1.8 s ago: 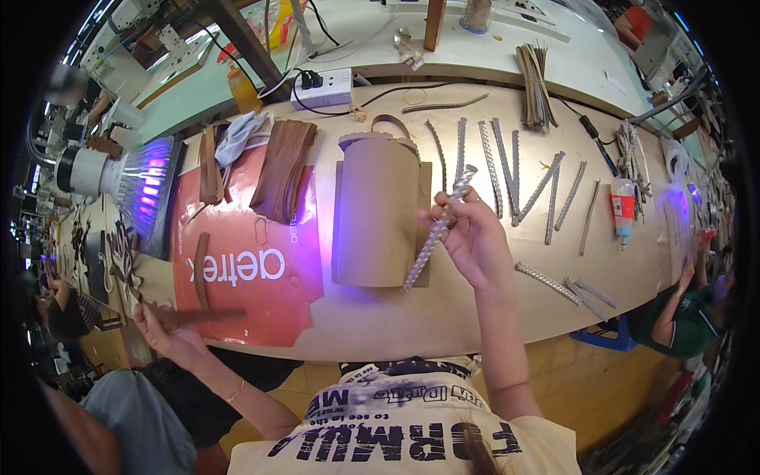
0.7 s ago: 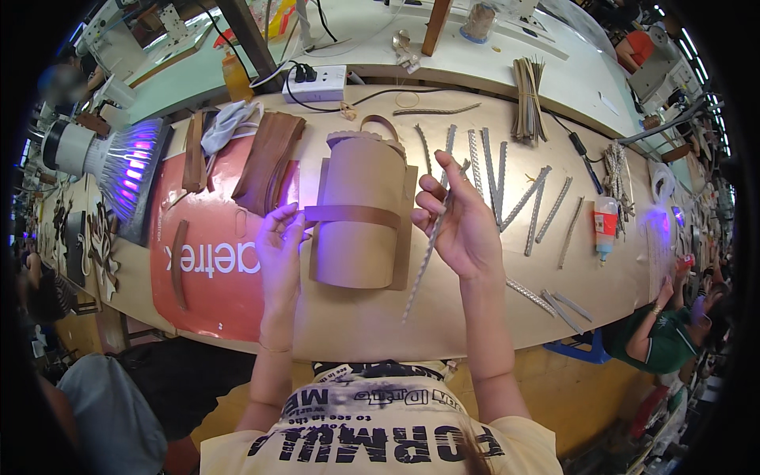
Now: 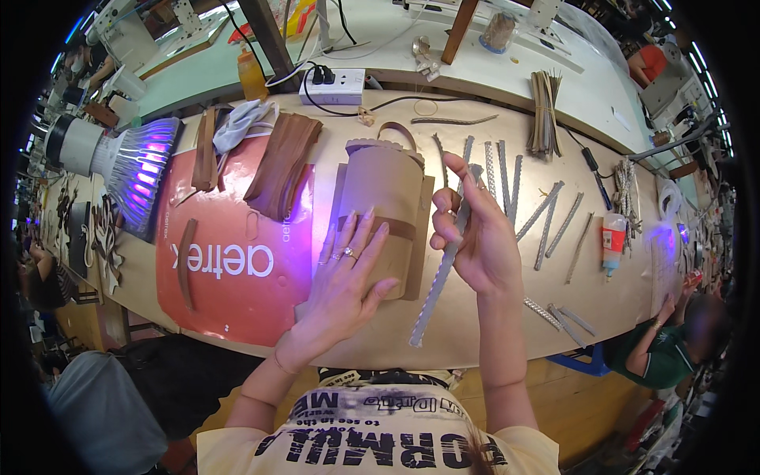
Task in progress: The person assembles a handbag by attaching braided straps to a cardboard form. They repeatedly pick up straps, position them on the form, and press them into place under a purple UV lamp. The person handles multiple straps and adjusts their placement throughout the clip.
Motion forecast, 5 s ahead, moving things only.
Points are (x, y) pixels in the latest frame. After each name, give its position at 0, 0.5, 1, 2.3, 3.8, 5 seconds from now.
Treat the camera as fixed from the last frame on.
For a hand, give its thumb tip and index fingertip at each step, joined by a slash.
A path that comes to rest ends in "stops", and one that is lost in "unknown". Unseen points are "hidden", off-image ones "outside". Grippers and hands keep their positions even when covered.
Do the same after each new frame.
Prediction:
brown leather strip: (378, 224) (374, 225) (370, 226) (370, 218) (346, 218) (365, 222)
silver braided strap: (446, 259) (449, 244) (399, 222) (367, 184) (343, 179) (368, 216)
left hand: (393, 281)/(383, 226) (382, 280)/(373, 230) (352, 237)/(353, 222) (349, 212)/(340, 186) (310, 191)/(330, 178) (336, 213)/(334, 199)
right hand: (474, 172)/(442, 158) (457, 195)/(413, 202) (408, 229)/(395, 199) (361, 192)/(360, 136) (363, 184)/(361, 150) (366, 216)/(372, 216)

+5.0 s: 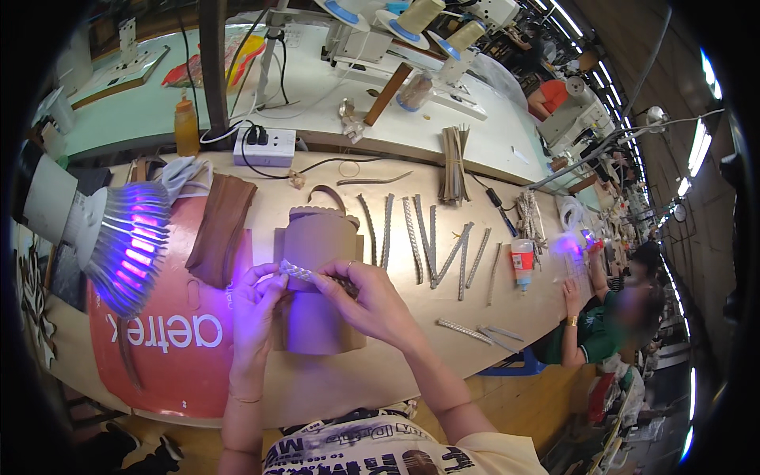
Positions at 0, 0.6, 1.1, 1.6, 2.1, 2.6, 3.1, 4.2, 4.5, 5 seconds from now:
brown leather strip: (311, 284) (302, 277) (306, 283) (302, 284) (301, 286) (305, 285) (315, 283) (317, 285) (321, 288) (329, 292)
silver braided strap: (316, 278) (315, 285) (316, 284) (314, 283) (315, 284) (318, 283) (317, 282) (316, 283) (320, 282) (330, 288)
left hand: (282, 277)/(277, 263) (287, 286)/(276, 254) (288, 287)/(276, 256) (287, 288)/(274, 255) (278, 282)/(272, 253) (285, 278)/(276, 254) (283, 279)/(279, 266) (293, 279)/(279, 268) (308, 299)/(303, 275) (308, 307)/(305, 279)
right hand: (320, 279)/(321, 278) (316, 286)/(318, 288) (318, 285)/(320, 287) (318, 284)/(322, 287) (318, 283)/(321, 286) (318, 284)/(323, 285) (324, 281)/(333, 263) (328, 281)/(338, 263) (326, 282)/(337, 258) (352, 288)/(366, 275)

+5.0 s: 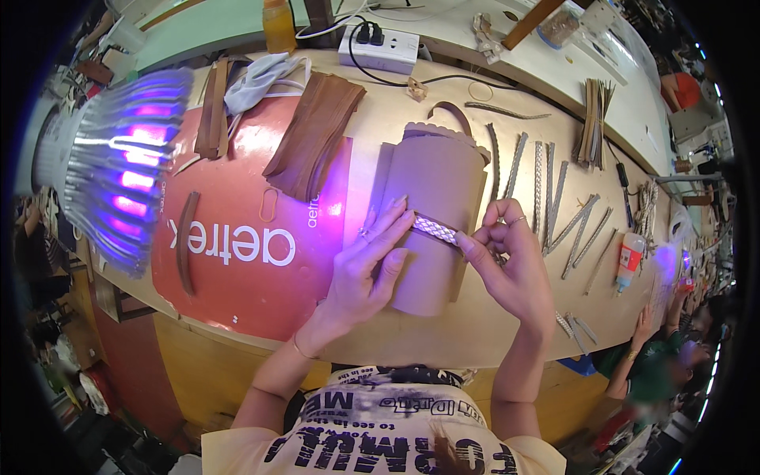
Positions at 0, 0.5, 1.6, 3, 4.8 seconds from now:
left hand: (404, 247)/(409, 212) (395, 244)/(401, 211) (377, 244)/(380, 208) (461, 301)/(442, 244) (455, 314)/(437, 243)
right hand: (463, 237)/(483, 226) (455, 240)/(475, 232) (444, 245)/(453, 263) (456, 223)/(471, 245) (453, 240)/(462, 258)

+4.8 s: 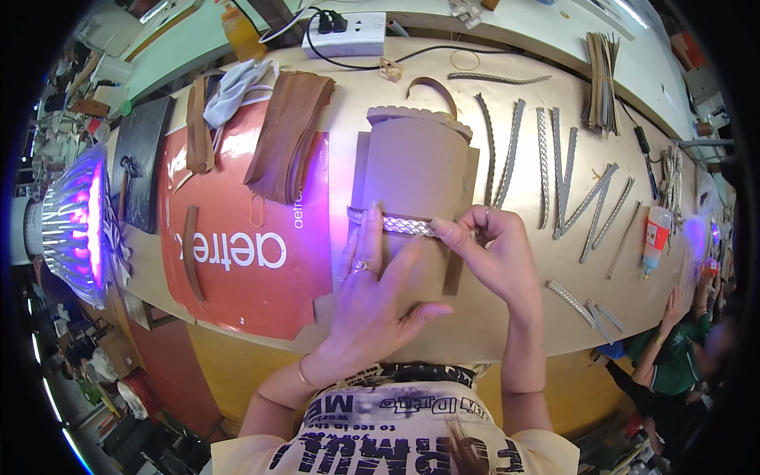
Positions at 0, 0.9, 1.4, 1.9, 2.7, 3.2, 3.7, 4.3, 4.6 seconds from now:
brown leather strip: (404, 220) (413, 217) (412, 214) (424, 217) (381, 291) (222, 268) (200, 264) stops
silver braided strap: (406, 226) (413, 226) (409, 222) (416, 220) (384, 285) (222, 265) (204, 261) stops
silver braided strap: (490, 146) (490, 146) (490, 146) (490, 146) (490, 146) (490, 146) (490, 146) (495, 152) (438, 174)
left hand: (446, 308)/(418, 232) (444, 308)/(404, 226) (443, 299)/(400, 218) (432, 285)/(398, 212) (384, 279)/(344, 245) (228, 258)/(219, 241) (287, 256)/(269, 236) (344, 292)/(342, 271) (388, 266)/(395, 212)
right hand: (441, 226)/(455, 245) (443, 216)/(447, 235) (439, 210)/(453, 223) (446, 250)/(454, 217) (423, 270)/(421, 259) (476, 267)/(482, 242) (519, 219)/(525, 210) (508, 191)/(511, 161) (482, 246)/(482, 216)

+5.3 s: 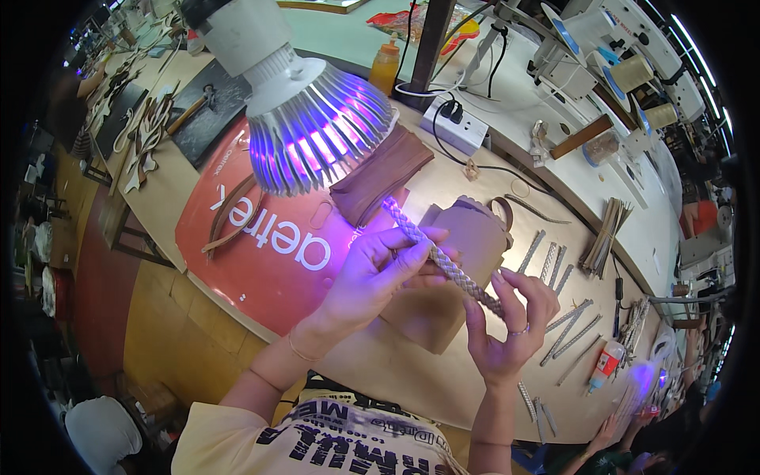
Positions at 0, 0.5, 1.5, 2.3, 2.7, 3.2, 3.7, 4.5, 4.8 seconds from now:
silver braided strap: (445, 261) (458, 281) (501, 301) (571, 347) (497, 296) (463, 256) (466, 254) (470, 236) (503, 282)
brown leather strip: hidden hidden hidden (518, 333) (463, 267) (449, 255) (451, 256) (445, 249) (445, 249)
left hand: (420, 243)/(439, 229) (440, 275)/(456, 266) (391, 160)/(396, 152) (499, 300)/(500, 289) (428, 258)/(427, 228) (427, 251)/(422, 220) (426, 248)/(420, 221) (415, 252)/(426, 223) (435, 256)/(447, 251)
right hand: (466, 299)/(490, 276) (455, 302)/(466, 281) (502, 315)/(498, 311) (569, 359)/(560, 357) (510, 302)/(504, 297) (469, 261)/(468, 260) (474, 258)/(470, 258) (520, 221)/(556, 207) (521, 266)/(566, 246)

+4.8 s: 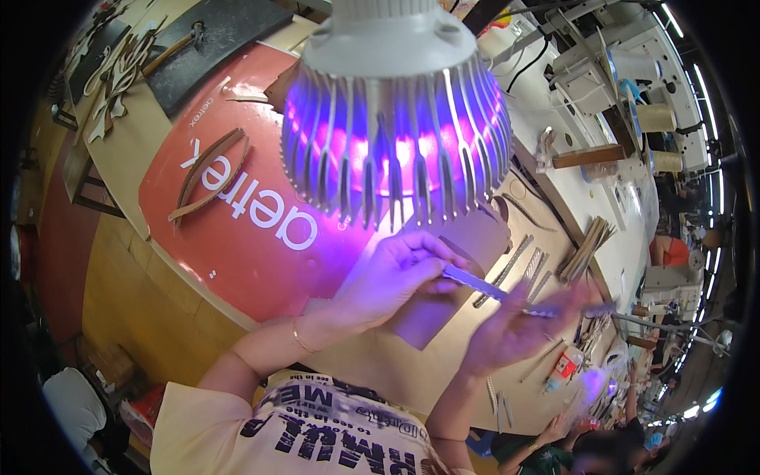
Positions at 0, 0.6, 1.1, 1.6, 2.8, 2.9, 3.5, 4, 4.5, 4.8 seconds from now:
silver braided strap: (511, 298) (509, 301) (478, 285) (469, 256) (457, 253) stops
brown leather strip: (463, 256) (463, 256) (463, 256) (458, 257) (447, 251) (447, 252) (452, 248) (450, 247) hidden hidden
left hand: (441, 256)/(453, 252) (447, 299)/(463, 277) (421, 236)/(420, 220) (440, 252)/(445, 237) (425, 240)/(438, 237) (420, 238)/(434, 235) (429, 226)/(439, 233) (431, 229)/(436, 235) (426, 234)/(427, 239) (431, 242)/(429, 243)
right hand: (527, 283)/(576, 275) (529, 297)/(586, 292) (482, 290)/(481, 292) (473, 255)/(466, 263) (460, 248)/(457, 255) (459, 249)/(458, 255) (458, 247)/(460, 256) (457, 246)/(464, 257) (465, 249)/(488, 239) (466, 251)/(491, 240)

